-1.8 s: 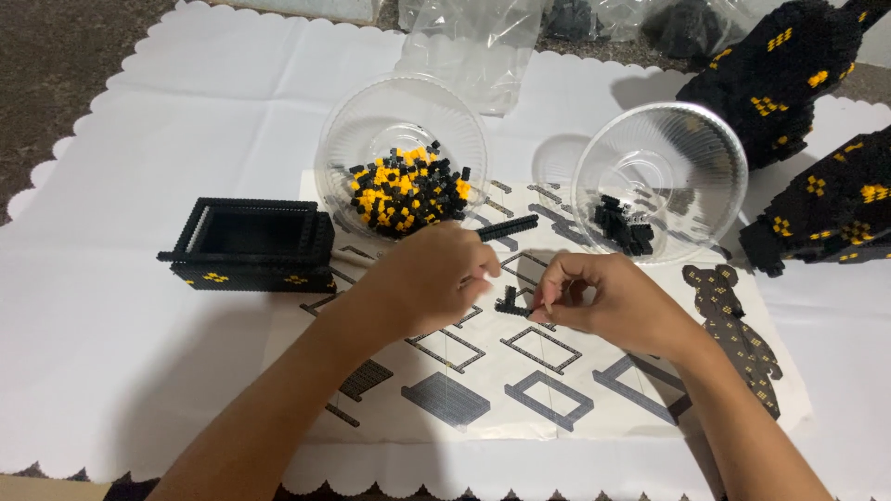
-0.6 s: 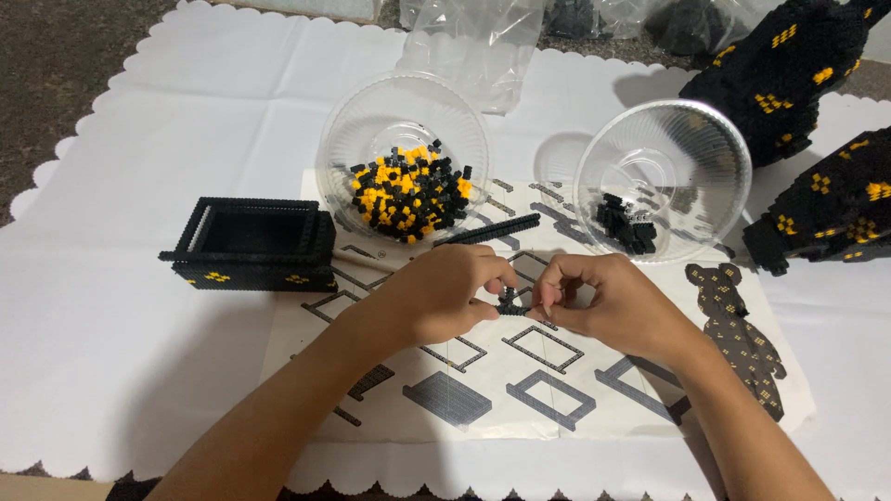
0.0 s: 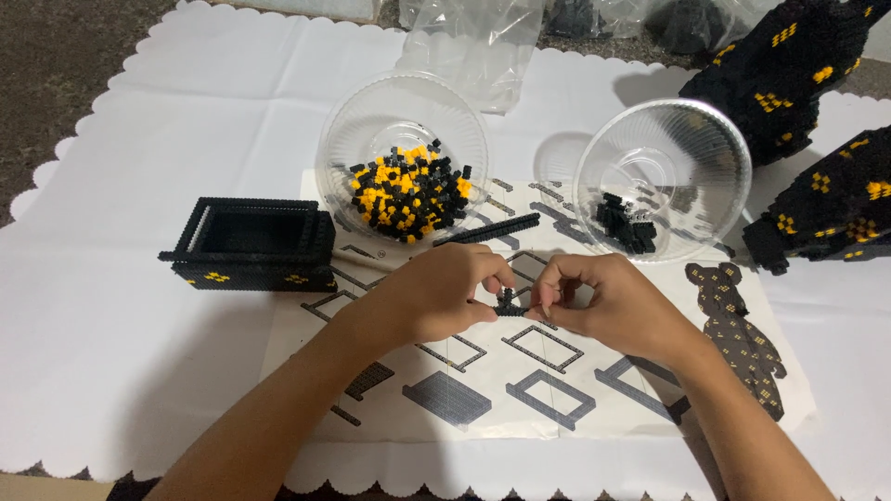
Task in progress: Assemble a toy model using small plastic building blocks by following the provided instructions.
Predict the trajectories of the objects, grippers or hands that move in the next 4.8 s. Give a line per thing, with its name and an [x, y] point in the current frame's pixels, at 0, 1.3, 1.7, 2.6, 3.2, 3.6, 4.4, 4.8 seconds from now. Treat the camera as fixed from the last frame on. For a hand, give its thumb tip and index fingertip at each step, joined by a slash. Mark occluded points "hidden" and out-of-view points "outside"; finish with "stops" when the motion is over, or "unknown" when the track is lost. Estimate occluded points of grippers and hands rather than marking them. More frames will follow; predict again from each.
long black block strip with a short end arm: [536, 316] [540, 307] [530, 296] [544, 246] [546, 225] stops
left hand: [490, 314]/[501, 292] [487, 292]/[500, 274] [480, 286]/[487, 272] [492, 251]/[499, 238] [489, 224]/[493, 208] [488, 239]/[490, 209] [492, 228]/[496, 198] [489, 227]/[492, 199]
right hand: [539, 318]/[542, 311] [546, 296]/[554, 289] [544, 296]/[542, 282] [562, 252]/[568, 228] [580, 239]/[580, 217] [584, 235]/[583, 213] stops

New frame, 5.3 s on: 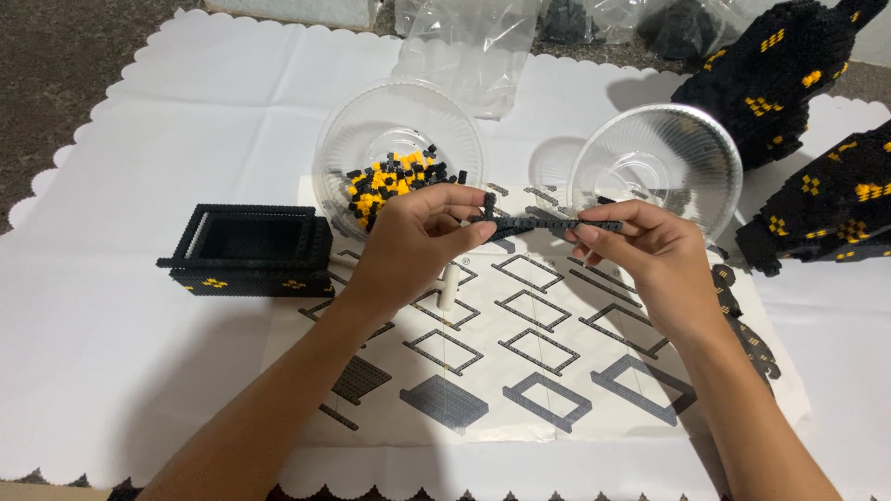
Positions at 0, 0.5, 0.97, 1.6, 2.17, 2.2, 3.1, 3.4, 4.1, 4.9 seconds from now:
long black block strip with a short end arm: [544, 223] [546, 224] [547, 226] [544, 225] [548, 238] [549, 238] [550, 235] [547, 233] [538, 239] [511, 265]
right hand: [584, 236]/[582, 218] [585, 237]/[581, 221] [585, 237]/[581, 221] [600, 218]/[591, 212] [625, 224]/[626, 193] [621, 229]/[622, 194] [626, 224]/[623, 209] [630, 209]/[634, 204] [636, 191]/[635, 189] [638, 197]/[634, 184]

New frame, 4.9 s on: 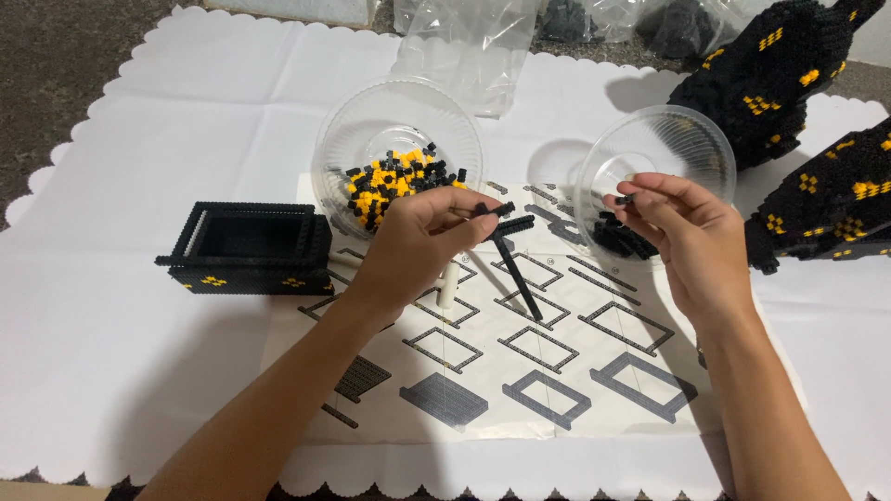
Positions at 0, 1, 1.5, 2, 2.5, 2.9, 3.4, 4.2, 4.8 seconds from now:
long black block strip with a short end arm: [511, 264] [481, 277] [474, 280] [475, 285] [475, 284] [484, 295] [483, 293] [479, 270] [450, 257]
small black building block: [625, 200] [610, 205] [599, 209] [575, 221] [553, 237] [531, 252] [530, 250] [573, 222] [607, 192]
left hand: [491, 222]/[499, 209] [491, 220]/[497, 230] [499, 235]/[507, 218] [506, 237]/[508, 222] [511, 237]/[511, 226] [521, 247]/[519, 240] [519, 247]/[516, 237] [510, 230]/[507, 218] [476, 207]/[483, 198]
right hand: [637, 196]/[633, 183] [627, 203]/[622, 186] [611, 219]/[612, 196] [590, 238]/[593, 207] [569, 253]/[571, 220] [549, 267]/[554, 239] [547, 265]/[548, 233] [585, 226]/[576, 218] [622, 195]/[618, 182]

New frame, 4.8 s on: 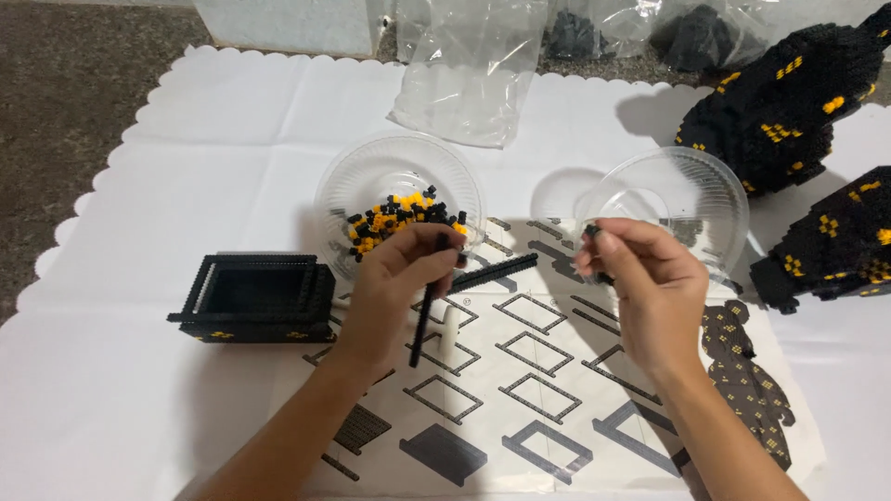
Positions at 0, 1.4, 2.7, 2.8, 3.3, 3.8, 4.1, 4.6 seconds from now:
long black block strip with a short end arm: [426, 305] [464, 338] [470, 340] stops
small black building block: [590, 232] [576, 239] [513, 285] stops
left hand: [451, 255]/[460, 242] [488, 291]/[486, 274] [497, 293]/[495, 276] stops
right hand: [605, 237]/[601, 222] [586, 247]/[582, 230] [532, 295]/[523, 268] stops

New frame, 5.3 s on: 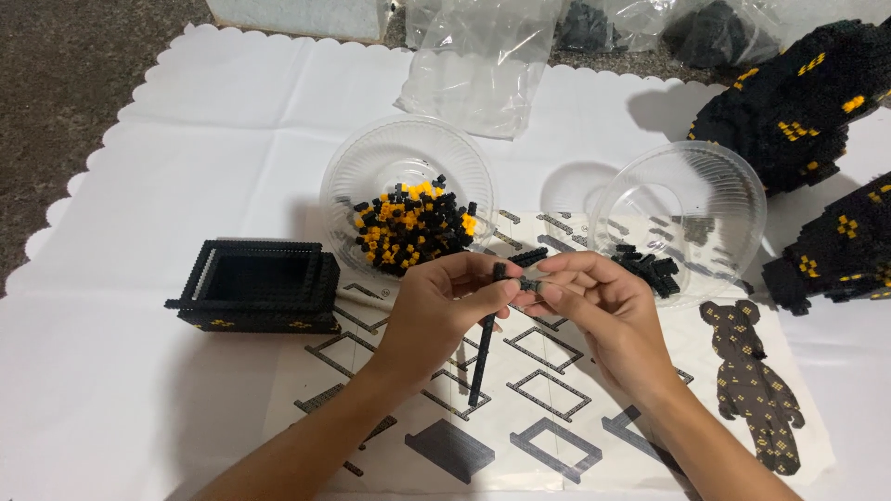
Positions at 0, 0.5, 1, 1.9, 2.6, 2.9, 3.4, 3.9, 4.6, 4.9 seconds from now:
long black block strip with a short end arm: [486, 337] [486, 338] [493, 341] [494, 343] [517, 381] [520, 387] [516, 393] [516, 395] [489, 395] [497, 399]
small white plastic hammer: [455, 348] [455, 348] [455, 348] [455, 348] [447, 332] [444, 324] [518, 297] [530, 313] [497, 313] [500, 322]
left hand: [519, 287]/[516, 274] [519, 289]/[517, 275] [527, 295]/[527, 281] [531, 296]/[526, 282] [482, 304]/[484, 292] [439, 322]/[435, 311] [510, 295]/[510, 309] [520, 311]/[521, 322] [482, 320]/[491, 332] [494, 322]/[503, 318]
right hand: [545, 296]/[539, 269] [544, 301]/[539, 267] [535, 300]/[540, 265] [530, 299]/[533, 261] [527, 325]/[515, 304] [536, 325]/[513, 301] [529, 321]/[513, 311] [528, 319]/[505, 297] [530, 329]/[504, 307] [520, 331]/[500, 317]

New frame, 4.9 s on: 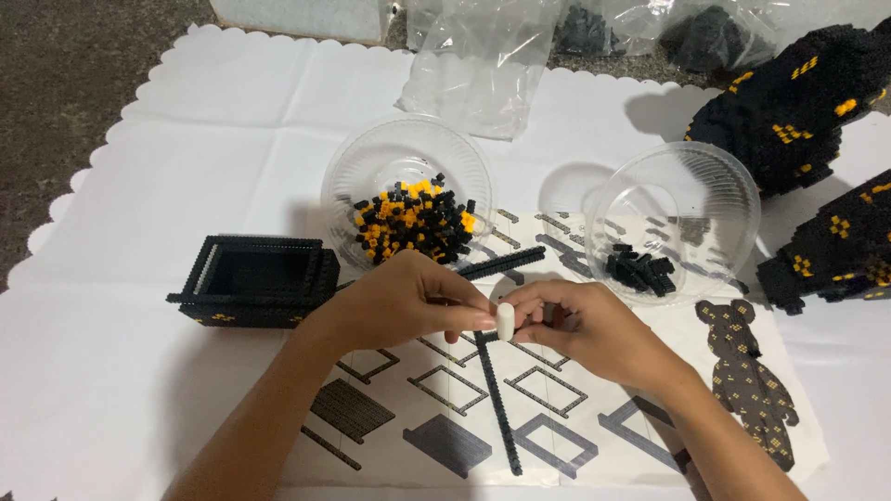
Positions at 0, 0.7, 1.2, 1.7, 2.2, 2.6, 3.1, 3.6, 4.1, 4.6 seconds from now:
long black block strip with a short end arm: [496, 398] [524, 342] [546, 283] [547, 296] [539, 270] [520, 310] [522, 331] stops
small white plastic hammer: [498, 320] [467, 261] [418, 236] [440, 241] [423, 234] [430, 229] [505, 291] [533, 315] [521, 306] [489, 329]
left hand: [492, 321]/[501, 318] [506, 305]/[492, 301] [478, 243]/[439, 251] [490, 260]/[486, 244] [478, 238]/[473, 222] [450, 242]/[437, 237] [501, 291]/[508, 295] [519, 316]/[528, 314] [505, 312]/[511, 315] [479, 334]/[491, 331]
right hand: [518, 331]/[498, 317] [552, 284]/[547, 247] [652, 259]/[561, 240] [674, 227]/[569, 228] [545, 291]/[539, 275] [536, 318]/[518, 303] [542, 339]/[527, 322] [544, 334]/[523, 299] [542, 337]/[525, 308] [543, 334]/[524, 298]

